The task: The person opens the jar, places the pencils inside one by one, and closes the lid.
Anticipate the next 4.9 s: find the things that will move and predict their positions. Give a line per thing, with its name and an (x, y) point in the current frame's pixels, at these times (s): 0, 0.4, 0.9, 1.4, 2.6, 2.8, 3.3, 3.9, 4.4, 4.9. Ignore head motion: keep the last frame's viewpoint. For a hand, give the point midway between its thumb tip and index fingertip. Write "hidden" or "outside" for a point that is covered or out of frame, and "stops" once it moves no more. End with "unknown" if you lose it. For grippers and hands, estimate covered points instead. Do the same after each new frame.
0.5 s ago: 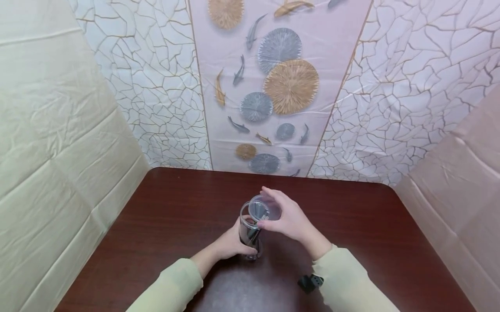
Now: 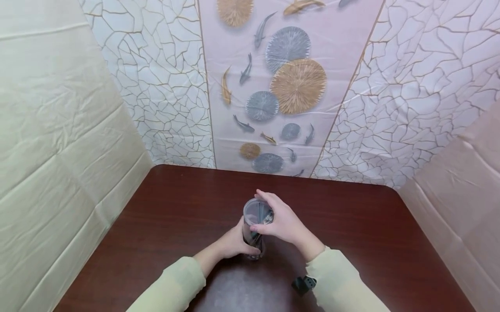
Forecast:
left hand: (262, 230) (262, 232) (262, 232) (262, 232) (265, 234) (265, 234) (264, 234) (268, 222) stops
right hand: (259, 207) (261, 211) (270, 210) (267, 210) (267, 212) (267, 213) (265, 213) (266, 210) (279, 210) (273, 214)

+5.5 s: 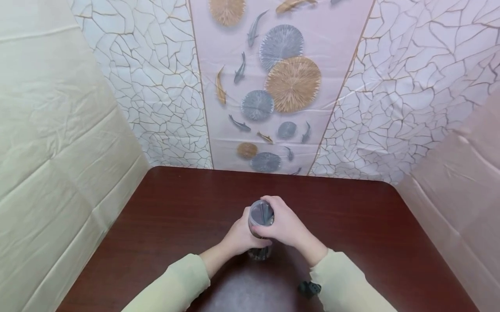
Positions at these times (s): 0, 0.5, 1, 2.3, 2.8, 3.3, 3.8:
left hand: (269, 223) (272, 228) (272, 229) (272, 230) (270, 231) stops
right hand: (261, 212) (269, 212) (265, 217) (265, 217) (273, 219) (275, 225) (276, 230)

